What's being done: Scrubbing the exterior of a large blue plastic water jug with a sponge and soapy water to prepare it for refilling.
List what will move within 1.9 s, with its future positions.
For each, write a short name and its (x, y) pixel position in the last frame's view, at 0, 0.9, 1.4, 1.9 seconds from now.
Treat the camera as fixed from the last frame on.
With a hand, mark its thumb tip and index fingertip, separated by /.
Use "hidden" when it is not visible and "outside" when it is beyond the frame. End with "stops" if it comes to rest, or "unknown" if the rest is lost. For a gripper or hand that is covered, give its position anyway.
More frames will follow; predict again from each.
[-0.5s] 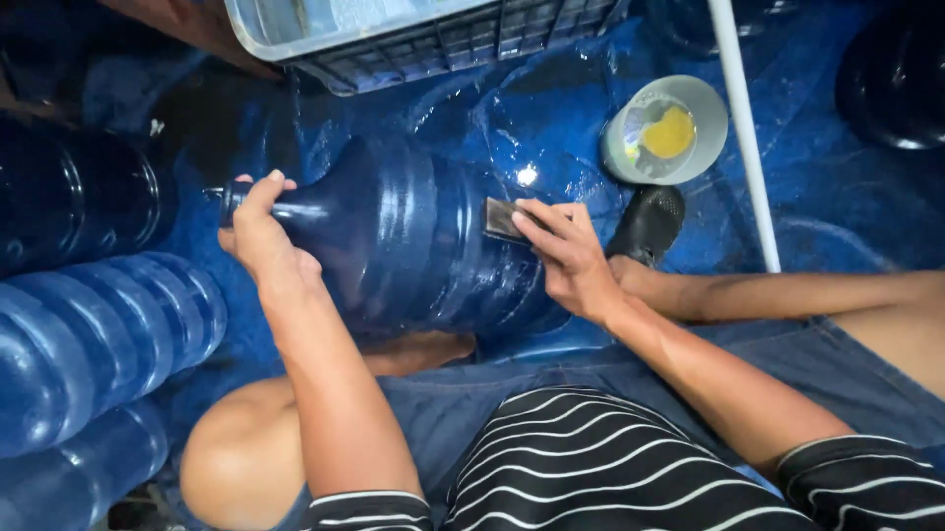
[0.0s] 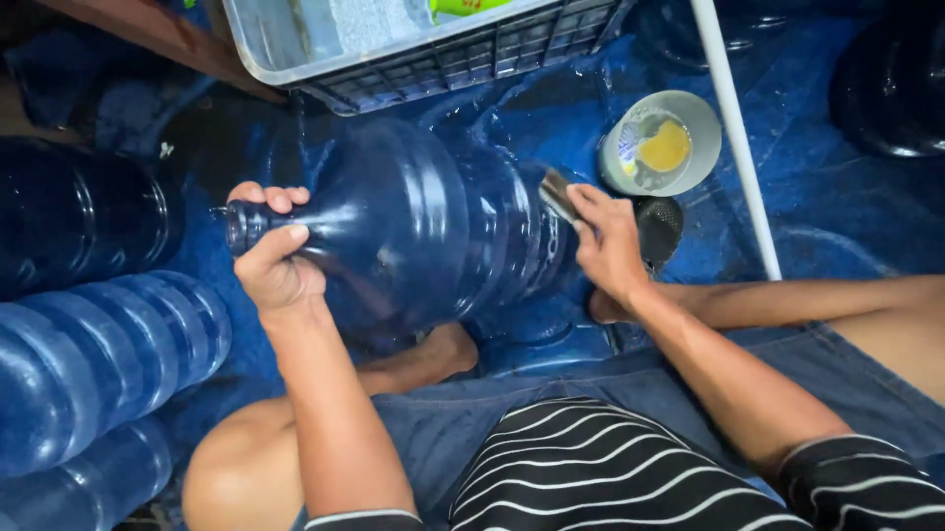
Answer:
dark gray scrubbing sponge: (561, 198) (505, 208) (541, 197) (493, 205)
left hand: (310, 231)/(254, 199) (269, 195)/(221, 199) (286, 199)/(240, 201) (286, 194)/(239, 190)
right hand: (568, 227)/(555, 199) (536, 224)/(518, 200) (551, 222)/(535, 192) (525, 232)/(507, 205)

